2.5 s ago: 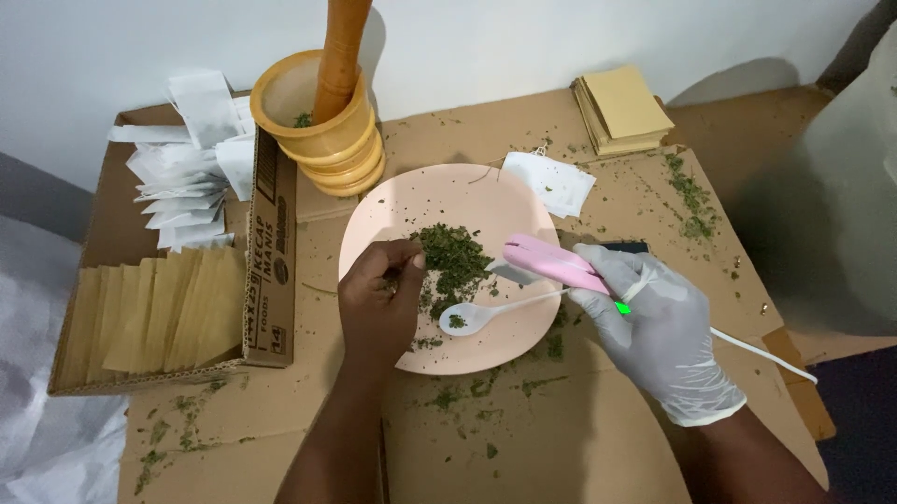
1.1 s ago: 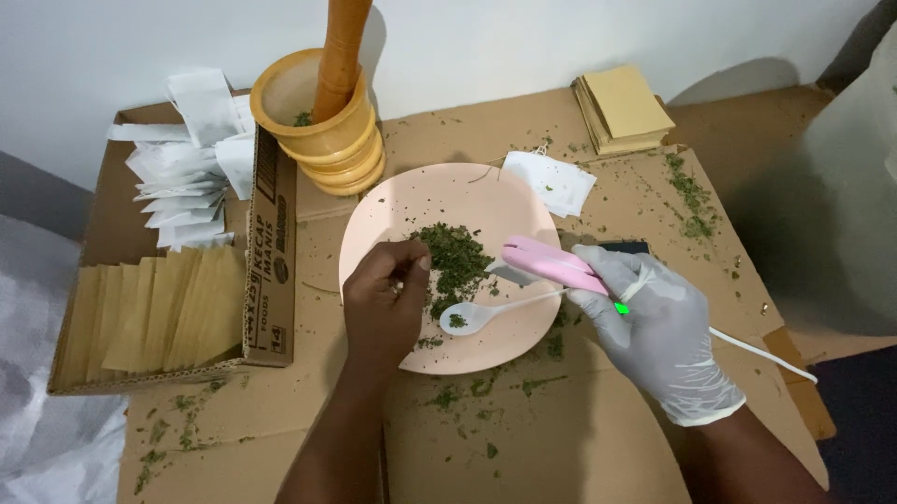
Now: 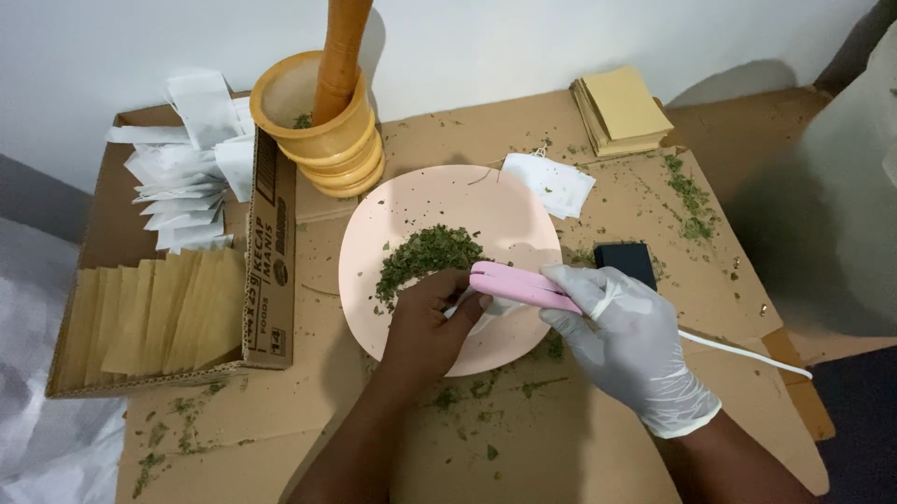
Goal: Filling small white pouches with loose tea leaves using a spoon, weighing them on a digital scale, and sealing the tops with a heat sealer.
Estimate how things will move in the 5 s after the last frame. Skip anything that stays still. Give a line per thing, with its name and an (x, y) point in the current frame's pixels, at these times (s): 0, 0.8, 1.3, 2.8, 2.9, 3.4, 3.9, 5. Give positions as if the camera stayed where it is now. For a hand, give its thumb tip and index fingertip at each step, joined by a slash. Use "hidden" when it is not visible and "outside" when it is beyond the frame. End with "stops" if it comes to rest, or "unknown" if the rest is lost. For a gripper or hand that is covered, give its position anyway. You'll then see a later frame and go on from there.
pink heat sealer: (549, 293) (637, 221) (686, 213) (667, 210) (673, 206) (670, 220) stops
small white tea pouch: (495, 307) (486, 283) (483, 274) (377, 362) (381, 360) (387, 373) stops
brown paper sachet: (624, 102) (624, 102) (624, 102) (624, 102) (624, 102) (624, 102) (618, 98) (413, 207)
left hand: (483, 292)/(485, 278) (471, 285)/(474, 277) (457, 278)/(457, 274) (369, 361)/(344, 379) (363, 356)/(365, 348) (341, 350)/(336, 340) (331, 351)/(329, 340) (413, 239)/(394, 202)
right hand: (547, 302)/(546, 265) (631, 240)/(637, 190) (661, 231)/(695, 199) (659, 214)/(687, 191) (664, 215)/(689, 188) (644, 152)/(640, 114) (633, 132)/(615, 142) (456, 204)/(451, 189)

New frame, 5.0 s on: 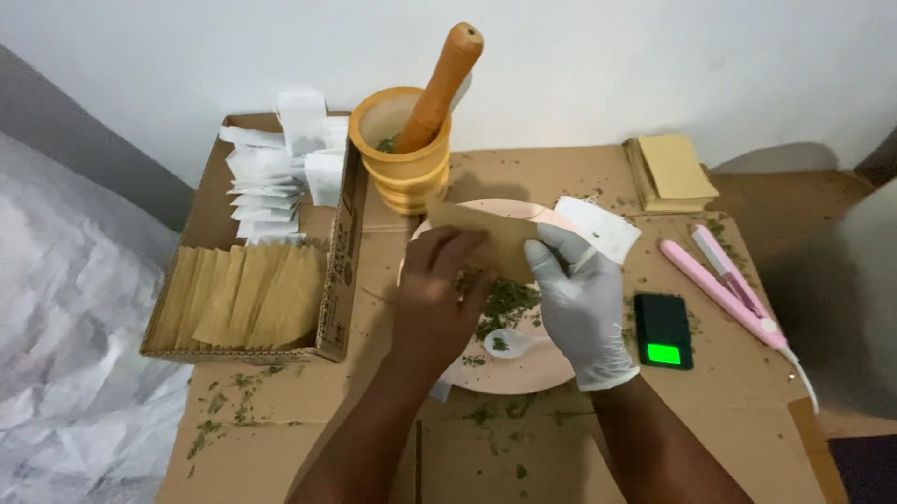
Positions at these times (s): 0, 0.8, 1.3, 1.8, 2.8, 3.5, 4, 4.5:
brown paper sachet: (491, 238) (495, 241) (500, 238) (502, 236) (478, 252) (483, 291) (484, 292) (476, 293)
left hand: (489, 267)/(480, 233) (490, 288)/(485, 267) (486, 287)/(486, 272) (484, 284)/(495, 275) (488, 296)/(493, 256) (478, 293)/(494, 243) (484, 295)/(490, 248) (468, 316)/(478, 231)
right hand: (529, 242)/(524, 227) (505, 278)/(506, 250) (503, 287)/(506, 259) (488, 296)/(499, 258) (515, 281)/(524, 244) (494, 303)/(509, 246) (496, 297)/(504, 290) (494, 297)/(470, 282)

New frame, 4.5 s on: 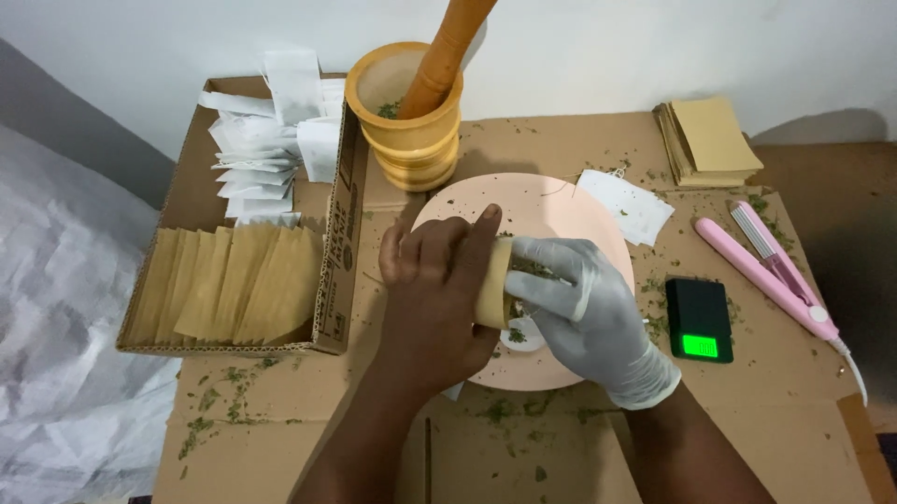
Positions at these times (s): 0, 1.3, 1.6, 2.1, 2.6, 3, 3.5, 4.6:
left hand: (482, 306)/(497, 207) (464, 280)/(485, 248) (462, 274)/(483, 249) (448, 262)/(468, 244) (459, 261)/(479, 248) (443, 266)/(464, 245) (452, 269)/(477, 241) (445, 244)/(464, 207)
right hand: (513, 285)/(486, 268) (530, 261)/(526, 268) (522, 270)/(519, 277) (511, 281)/(513, 286) (491, 295)/(516, 296) (482, 297)/(511, 295) (491, 301)/(487, 270) (511, 317)/(499, 279)

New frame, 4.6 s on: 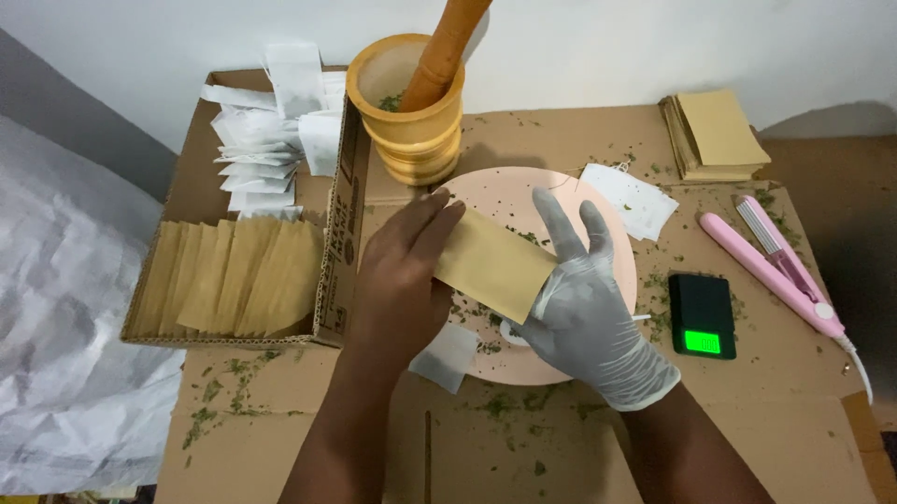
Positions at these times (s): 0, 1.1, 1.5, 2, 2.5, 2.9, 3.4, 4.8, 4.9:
brown paper sachet: (492, 263) (493, 297) (490, 305) (489, 308) (453, 272) (416, 260) (441, 267) (426, 268) (425, 269)
left hand: (444, 242)/(463, 205) (465, 328)/(514, 251) (453, 336)/(507, 262) (468, 337)/(503, 277) (455, 298)/(460, 245) (437, 274)/(429, 214) (445, 292)/(456, 219) (418, 299)/(437, 220) (425, 303)/(439, 220)
right hand: (511, 316)/(499, 278) (530, 302)/(525, 312) (542, 309)/(544, 336) (535, 310)/(538, 339) (533, 295)/(502, 284) (456, 329)/(449, 289) (448, 346)/(448, 314) (474, 344)/(459, 316) (465, 340)/(451, 313)

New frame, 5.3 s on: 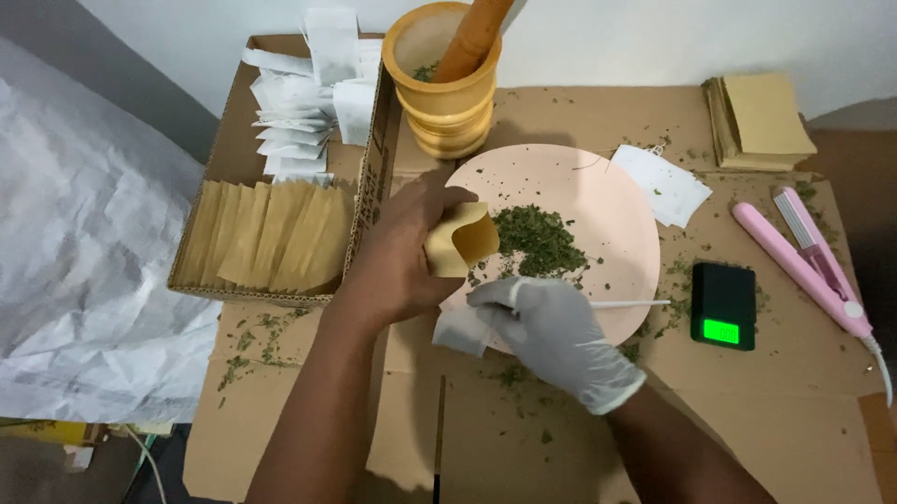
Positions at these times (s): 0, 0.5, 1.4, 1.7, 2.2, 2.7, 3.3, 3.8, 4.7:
small white tea pouch: (461, 329) (576, 272) (572, 303) (566, 303) (542, 314) (534, 312) (531, 307) (528, 308) hidden
brown paper sachet: (461, 239) (504, 259) (505, 298) (506, 298) stops
left hand: (458, 273)/(477, 194) (514, 289)/(530, 227) (503, 341)/(552, 277) (500, 342)/(552, 274) (507, 335)/(553, 263) (510, 339)/(556, 268) (512, 338)/(558, 269) (512, 335)/(556, 265) (520, 338)/(556, 273)
right hand: (482, 307)/(471, 293) (632, 260)/(633, 256) (623, 274)/(609, 286) (612, 276)/(603, 289) (573, 311)/(556, 311) (568, 306)/(550, 297) (565, 296)/(550, 295) (546, 294)/(537, 293) (531, 311)/(544, 315)

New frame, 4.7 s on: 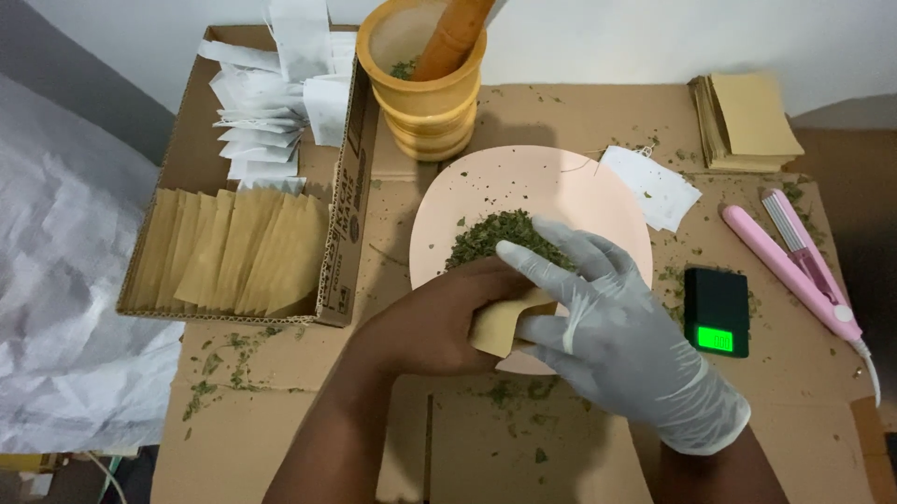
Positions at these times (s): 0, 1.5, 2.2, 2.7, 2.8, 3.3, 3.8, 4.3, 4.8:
brown paper sachet: (500, 323) (504, 321) (502, 319) (515, 333) (520, 311) (515, 262) (515, 264) stops
left hand: (512, 362)/(548, 290) (518, 349)/(546, 289) (501, 347)/(545, 259) (505, 334)/(522, 291) (500, 310)/(497, 293) (509, 267)/(511, 231) (504, 255)/(511, 242) (493, 255)/(499, 246) (504, 260)/(509, 261)
right hand: (523, 332)/(537, 336) (526, 325)/(538, 329) (539, 290)/(536, 291) (545, 293)/(528, 295) (555, 279)/(540, 245) (551, 259)/(571, 190) (546, 258)/(568, 190) (597, 226)/(624, 158) (813, 220)/(846, 208)

